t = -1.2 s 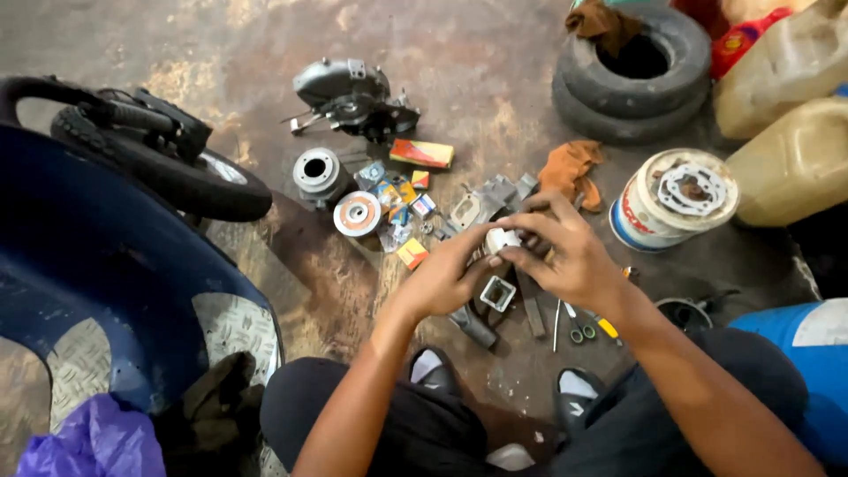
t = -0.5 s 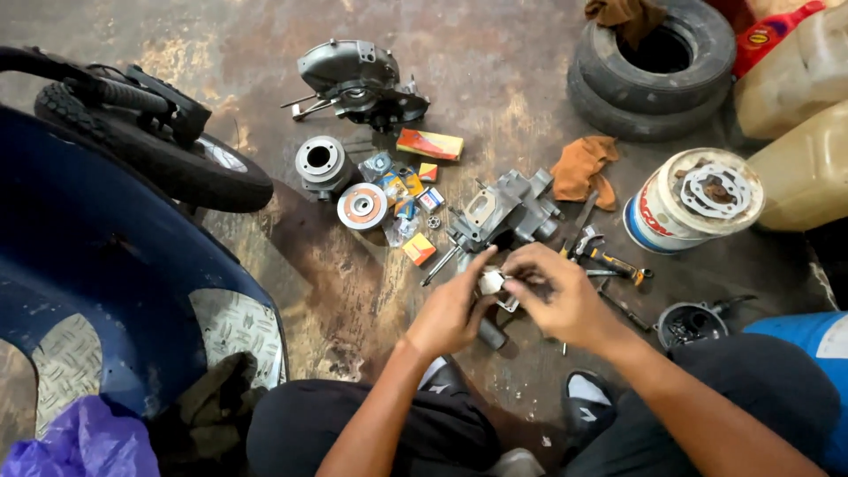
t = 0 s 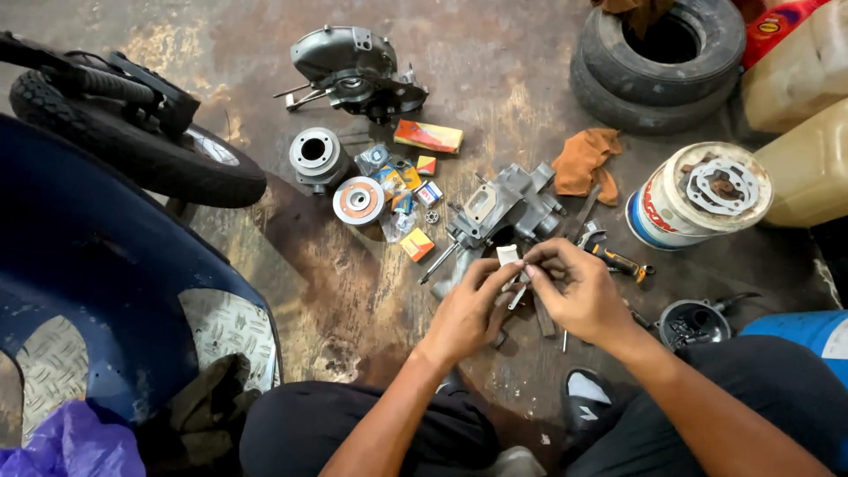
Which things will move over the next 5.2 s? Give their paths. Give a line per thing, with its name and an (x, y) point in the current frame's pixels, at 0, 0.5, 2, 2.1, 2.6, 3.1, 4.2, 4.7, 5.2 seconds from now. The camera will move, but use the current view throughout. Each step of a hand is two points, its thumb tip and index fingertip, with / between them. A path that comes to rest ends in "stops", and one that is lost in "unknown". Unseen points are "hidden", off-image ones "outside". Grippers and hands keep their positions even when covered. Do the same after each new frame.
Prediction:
small white cardboard box: (509, 258) (498, 271) (487, 282) (485, 287) (457, 291) (431, 286) hidden (405, 304) (405, 304)
small white and red sealant tube: hidden hidden hidden hidden (469, 287) (490, 280) (495, 230) (509, 250) (496, 245)
left hand: (510, 297)/(518, 265) (508, 301)/(508, 278) (474, 295)/(472, 288) (473, 295)/(470, 291) (448, 297)/(442, 288) (424, 298)/(415, 282) (498, 260)/(487, 229) (506, 262)/(501, 238) (495, 259)/(488, 236)
right hand: (530, 272)/(524, 259) (525, 277)/(524, 266) (495, 262)/(485, 271) (491, 265)/(480, 277) (475, 299)/(469, 284) (499, 287)/(499, 277) (515, 215)/(534, 237) (518, 234)/(532, 265) (505, 227)/(525, 255)

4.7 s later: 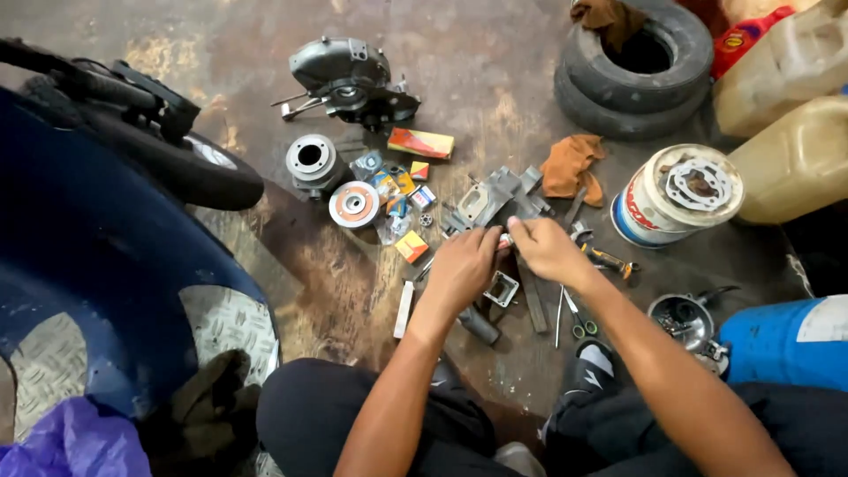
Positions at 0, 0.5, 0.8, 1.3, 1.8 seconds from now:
small white and red sealant tube: (504, 241) (491, 238) (492, 231) (493, 240) (484, 279)
left hand: (501, 252)/(496, 230) (491, 251)/(483, 229) (493, 242)/(486, 214) (493, 250)/(495, 239) (485, 262)/(493, 293)
right hand: (512, 226)/(526, 256) (500, 220)/(519, 246) (501, 211)/(522, 243) (507, 211)/(522, 250) (503, 256)/(515, 274)

